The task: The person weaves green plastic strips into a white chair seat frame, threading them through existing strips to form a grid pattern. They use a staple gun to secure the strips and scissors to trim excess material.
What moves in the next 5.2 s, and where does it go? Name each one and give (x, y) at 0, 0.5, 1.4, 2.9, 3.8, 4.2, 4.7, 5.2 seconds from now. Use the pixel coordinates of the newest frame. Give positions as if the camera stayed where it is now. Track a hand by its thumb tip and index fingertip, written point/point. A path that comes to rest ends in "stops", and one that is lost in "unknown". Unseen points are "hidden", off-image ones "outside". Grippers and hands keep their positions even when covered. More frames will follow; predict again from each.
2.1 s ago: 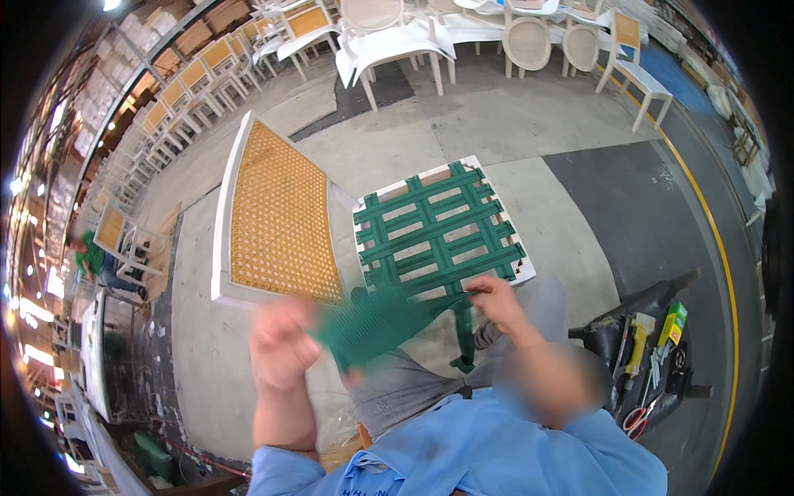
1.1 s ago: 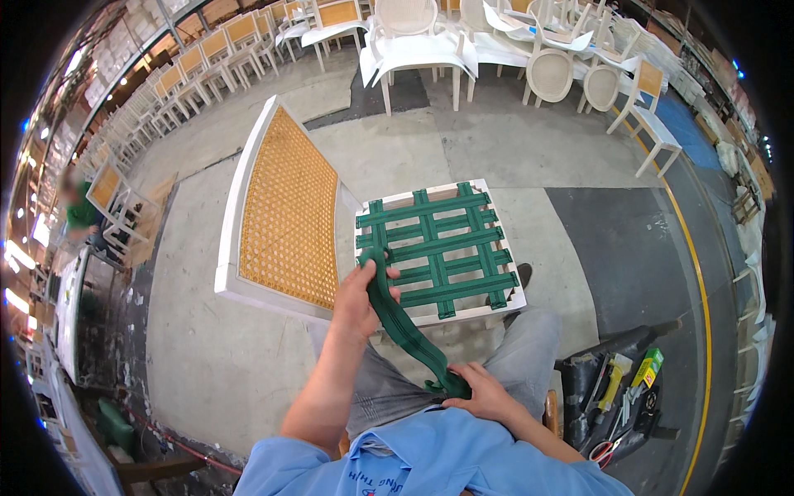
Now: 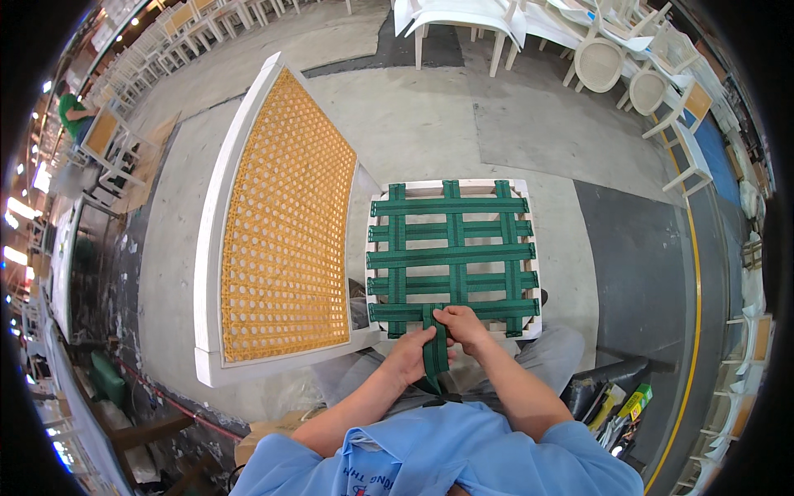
green webbing strap: (434, 350) (435, 323) (430, 317) (429, 295) stops
left hand: (432, 330)/(446, 332) (431, 294)/(446, 293) (423, 271)/(427, 262) (422, 205)/(423, 206) (419, 205)/(417, 198) (423, 213)/(417, 200) (433, 206)/(424, 188) (432, 208)/(422, 191)
right hand: (436, 307)/(436, 325) (454, 281)/(448, 288) (434, 250)/(434, 259) (429, 208)/(430, 200) (432, 204)/(432, 201) (427, 186)/(429, 186) (428, 185)/(432, 185) (596, 284)/(594, 282)

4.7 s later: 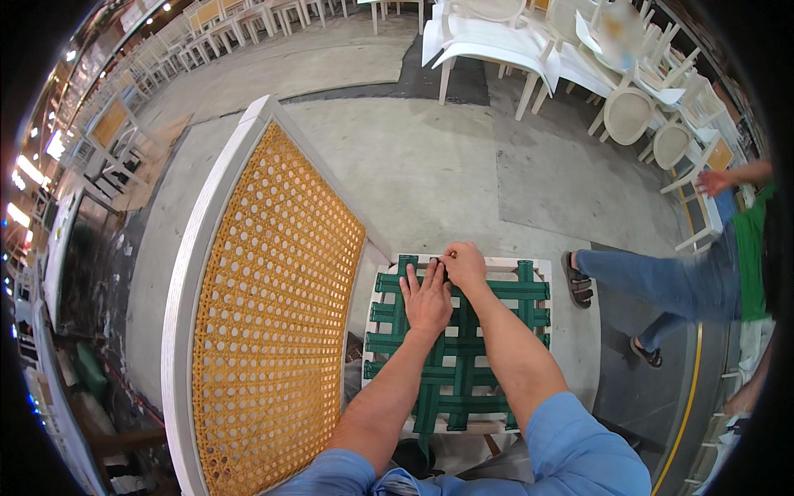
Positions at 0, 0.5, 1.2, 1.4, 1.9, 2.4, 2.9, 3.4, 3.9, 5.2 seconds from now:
green webbing strap: (431, 378) (427, 380) (422, 380) (428, 373) (430, 390) (436, 386) (441, 382) (445, 366) (446, 366) (422, 377)
yellow pneumatic staple gun: (600, 482) (600, 482) (601, 481) (619, 468) (501, 294) (463, 277) (456, 276) (451, 275) (455, 279) outside
right hand: (443, 255)/(447, 255) (605, 379)/(604, 376) (590, 488)/(597, 482) (606, 468)/(622, 454) (492, 271)/(491, 275) (449, 250)/(454, 261) (444, 252)/(448, 261) (437, 254)/(443, 262) (442, 259)/(448, 265) (597, 488)/(590, 486)

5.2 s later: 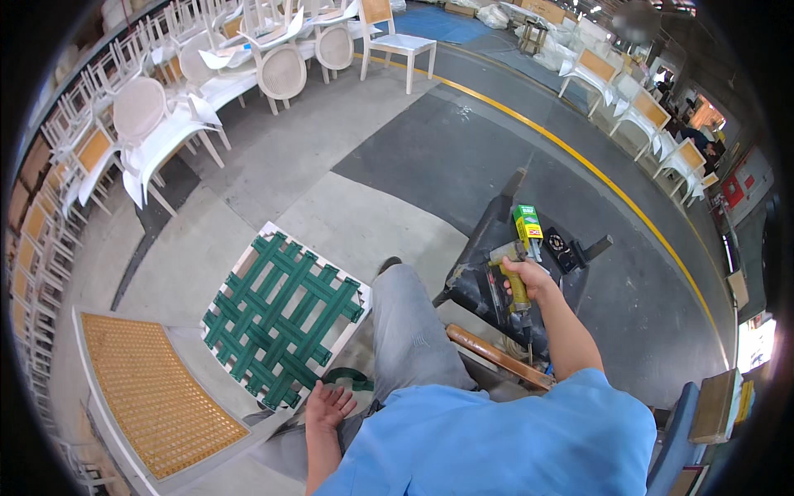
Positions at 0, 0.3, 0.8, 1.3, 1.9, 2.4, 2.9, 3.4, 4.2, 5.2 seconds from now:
green webbing strap: (292, 362) (318, 377) (323, 374) (336, 366) (341, 374) (323, 359) (316, 353) (309, 353) (317, 356) (330, 379)
left hand: (316, 379)/(331, 387) (305, 369)/(320, 374) (316, 363)/(326, 372) (313, 358)/(325, 366) (358, 381)/(362, 389) (326, 369)/(335, 366) (308, 357)/(327, 356) (306, 355)/(324, 355) (316, 360)/(329, 358) (302, 370)/(314, 357)
right hand: (502, 258)/(503, 263) (504, 250)/(509, 257) (478, 245)/(478, 236) (352, 361)/(355, 360) (323, 368)/(329, 372) (352, 371)/(353, 368) (348, 367)/(345, 366) (333, 351)/(329, 366) (322, 336)/(314, 347) (325, 330)/(316, 340)

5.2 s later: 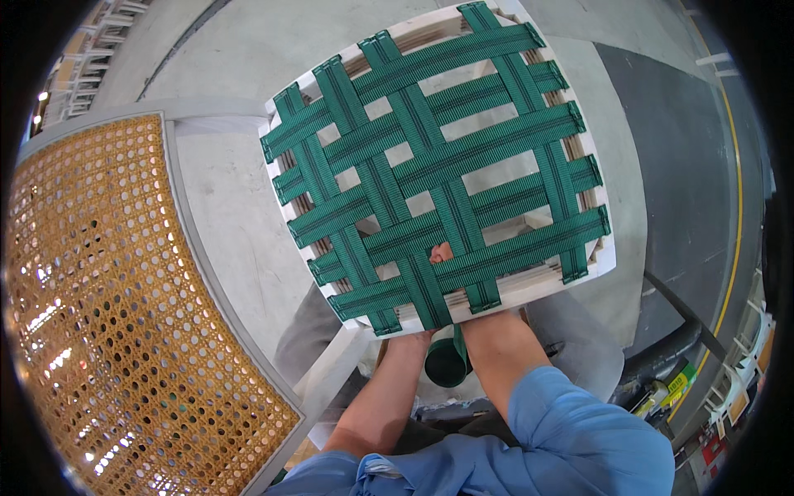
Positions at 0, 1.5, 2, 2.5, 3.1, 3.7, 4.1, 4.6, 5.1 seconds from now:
green webbing strap: (429, 308) (430, 275) (444, 256) (455, 249) (453, 247) (456, 244) (451, 291) (428, 307) (428, 303)
yellow pneumatic staple gun: (648, 397) (648, 397) (652, 422) (497, 377) (479, 353) (476, 387) (540, 428) (481, 380) (464, 372)
left hand: (401, 269)/(430, 263) (423, 238)/(432, 237) (427, 230)/(434, 227) (437, 230)/(442, 226) (438, 226)/(455, 214) (443, 235)/(459, 233) (459, 316)/(463, 306) (417, 252)/(433, 260) (417, 253)/(434, 261)
right hand: (464, 218)/(444, 223) (644, 398)/(651, 395) (655, 411)/(673, 397) (468, 365)/(480, 357) (440, 338)/(462, 331) (453, 360)/(463, 356) (536, 393)/(539, 369) (454, 344)/(469, 337) (443, 333)/(465, 328)

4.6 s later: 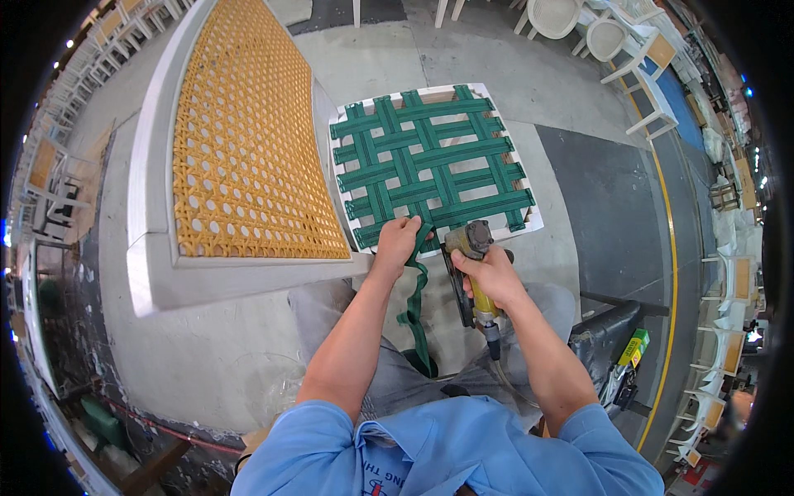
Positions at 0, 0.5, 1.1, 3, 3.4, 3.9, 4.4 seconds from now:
green webbing strap: (419, 267) (421, 260) (422, 260) (401, 309) (406, 299) (401, 303) (413, 319)
yellow pneumatic staple gun: (475, 270) (465, 269) (480, 274) (624, 353) stops
red-handled scissors: hidden hidden hidden (633, 407) (530, 304) (496, 303) (569, 317)
left hand: (419, 218)/(426, 229) (420, 216)/(427, 229) (420, 214)/(424, 230) (400, 282)/(399, 291) (397, 253)/(407, 259) (399, 262)/(409, 268) (398, 276)/(405, 273)
right hand: (452, 254)/(458, 262) (440, 256)/(453, 263) (459, 258)/(463, 263) (613, 405)/(624, 395) (486, 310)/(485, 281) (466, 299)/(452, 279) (480, 309)/(489, 279)

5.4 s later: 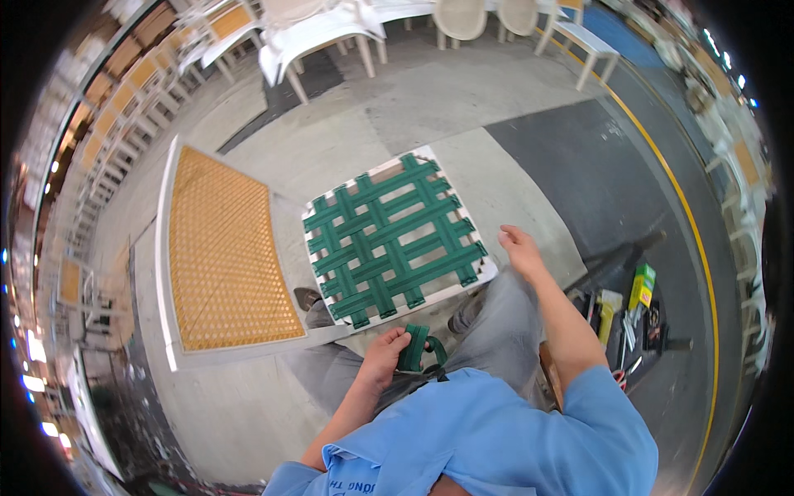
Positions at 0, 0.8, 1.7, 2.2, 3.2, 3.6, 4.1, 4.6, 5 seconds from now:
green webbing strap: (416, 347) (429, 310) (436, 287) (435, 283) (428, 283) (423, 270) (421, 264) stops
left hand: (408, 333)/(417, 335) (416, 284)/(420, 276) (438, 295)/(440, 282) (401, 220)/(404, 219) (393, 217)/(397, 211) (393, 210)/(388, 197) (395, 189)/(397, 193) (395, 190)/(392, 191) (395, 197)/(386, 186)
right hand: (500, 233)/(503, 227) (456, 257)/(469, 247) (421, 249)/(424, 250) (418, 218)/(419, 213) (410, 206)/(415, 206) (409, 191)/(414, 199) (405, 188)/(404, 182) (404, 188)/(403, 184) (405, 180)/(406, 180)

